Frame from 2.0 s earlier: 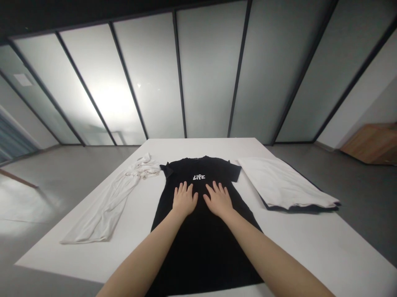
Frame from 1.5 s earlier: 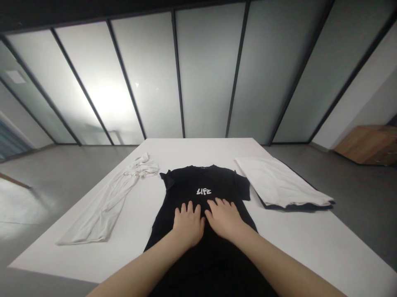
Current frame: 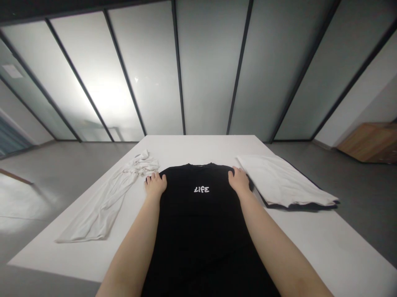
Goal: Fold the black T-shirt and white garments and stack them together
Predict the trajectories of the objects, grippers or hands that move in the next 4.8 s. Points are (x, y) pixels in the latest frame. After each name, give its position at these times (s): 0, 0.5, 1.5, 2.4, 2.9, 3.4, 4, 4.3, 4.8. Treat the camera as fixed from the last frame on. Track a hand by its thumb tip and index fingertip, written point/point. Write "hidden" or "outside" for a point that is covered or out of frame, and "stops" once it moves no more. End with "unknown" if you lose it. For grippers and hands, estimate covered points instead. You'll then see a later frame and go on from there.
left hand: (164, 176)/(158, 173) (155, 178)/(153, 178) (177, 180)/(178, 177) stops
right hand: (230, 172)/(233, 167) (240, 180)/(243, 177) (235, 175)/(234, 166) (214, 183)/(212, 185) (210, 178)/(206, 176) (214, 170)/(217, 167) (222, 162)/(222, 163) (215, 160)/(215, 161) (208, 170)/(213, 165)

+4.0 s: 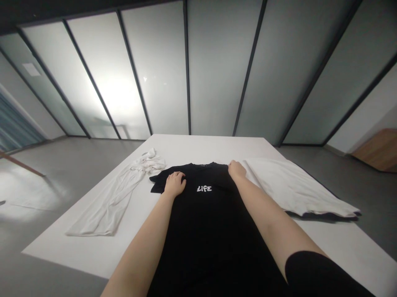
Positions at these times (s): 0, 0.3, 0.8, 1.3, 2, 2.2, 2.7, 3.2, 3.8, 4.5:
left hand: (184, 180)/(185, 177) (184, 180)/(185, 177) (184, 180)/(185, 177) (184, 180)/(185, 177) (184, 180)/(185, 177) (185, 180)/(185, 177) (188, 179)/(182, 172) (185, 178)/(181, 171) (213, 187)/(215, 182) (223, 205)/(226, 194)
right hand: (230, 164)/(230, 165) (223, 161)/(223, 162) (216, 172)/(220, 166) (221, 167)/(223, 165) (224, 180)/(227, 186) (227, 176)/(223, 175) (217, 188)/(218, 177) (215, 192)/(213, 181) (245, 198)/(235, 191) (232, 189)/(235, 177)

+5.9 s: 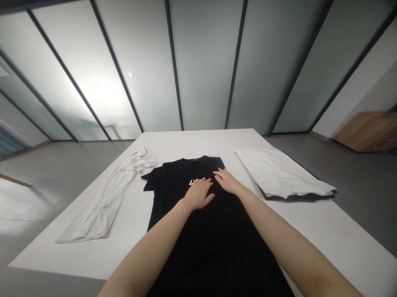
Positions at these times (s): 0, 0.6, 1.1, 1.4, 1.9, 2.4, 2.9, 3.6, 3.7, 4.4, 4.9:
left hand: (214, 195)/(213, 184) (214, 195)/(213, 184) (214, 195)/(214, 184) (214, 195)/(214, 184) (214, 195)/(213, 184) (214, 195)/(214, 184) (214, 195)/(213, 184) (209, 187)/(207, 176) (208, 183)/(205, 174) (211, 179)/(205, 169) (211, 179)/(205, 169)
right hand: (215, 175)/(213, 172) (233, 176)/(230, 170) (230, 175)/(233, 176) (229, 182)/(232, 175) (230, 179)/(231, 172) (231, 180)/(231, 173) (229, 180)/(225, 170) (219, 176)/(215, 175) (224, 172)/(219, 172) (212, 179)/(213, 170) (213, 170)/(217, 168)

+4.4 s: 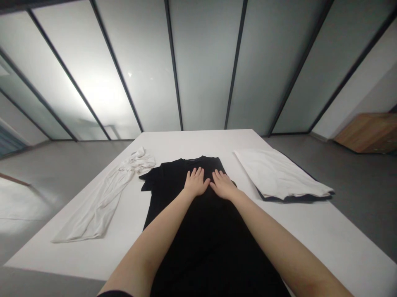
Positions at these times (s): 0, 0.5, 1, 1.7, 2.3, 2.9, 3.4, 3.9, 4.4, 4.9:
black T-shirt with white LIFE print: (198, 220) (198, 220) (198, 219) (194, 219) (195, 220) (194, 221) (192, 220) (188, 220) stops
left hand: (209, 179)/(203, 169) (209, 180)/(203, 169) (204, 179)/(200, 170) (148, 178)/(145, 179) (146, 174)/(146, 175) (154, 167)/(156, 166) (166, 179)/(163, 176) (170, 180)/(162, 177) (164, 179)/(162, 179) (160, 178)/(158, 178)
right hand: (210, 180)/(211, 171) (211, 170)/(215, 169) (208, 168)/(212, 161) (209, 168)/(213, 163) (210, 168)/(212, 164) (210, 168)/(212, 164) (186, 170)/(186, 167) (171, 169)/(175, 162) (168, 165)/(169, 163) (164, 168)/(163, 168)

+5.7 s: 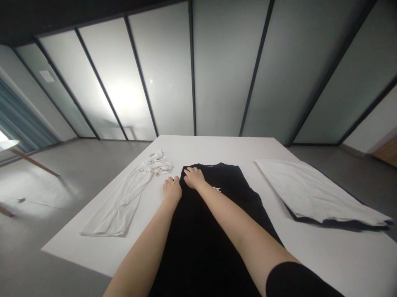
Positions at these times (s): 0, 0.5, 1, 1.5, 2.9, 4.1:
black T-shirt with white LIFE print: (206, 229) (209, 228) (213, 227) (214, 222) (215, 210) (214, 191)
left hand: (175, 184)/(178, 183) (190, 183)/(190, 178) (201, 192)/(194, 181) (204, 184)/(196, 174) (201, 202)/(196, 189) (201, 174)/(194, 168)
right hand: (186, 176)/(184, 172) (195, 172)/(191, 171) (223, 192)/(228, 181) (222, 186)/(228, 177) (231, 209)/(234, 194) (224, 174)/(228, 168)

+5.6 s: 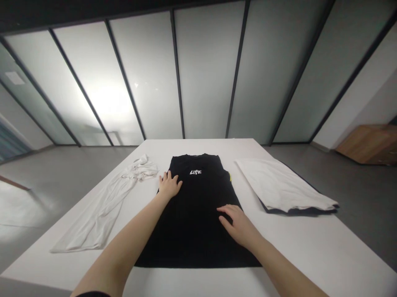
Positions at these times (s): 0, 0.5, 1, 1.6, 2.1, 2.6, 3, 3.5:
black T-shirt with white LIFE print: (196, 201) (196, 202) (194, 202) (194, 202) (195, 202) (191, 202) stops
left hand: (181, 182)/(177, 177) (180, 180)/(177, 178) (229, 188)/(226, 183) (231, 178)/(228, 174) (229, 177)/(225, 173) (203, 166)/(201, 168) (195, 172)/(196, 167) (209, 180)/(207, 178)
right hand: (221, 217)/(216, 211) (232, 208)/(232, 198) (231, 213)/(232, 210) (239, 220)/(241, 222) (233, 215)/(232, 207) (222, 232)/(212, 220) (214, 257)/(198, 244) (213, 238)/(207, 239)

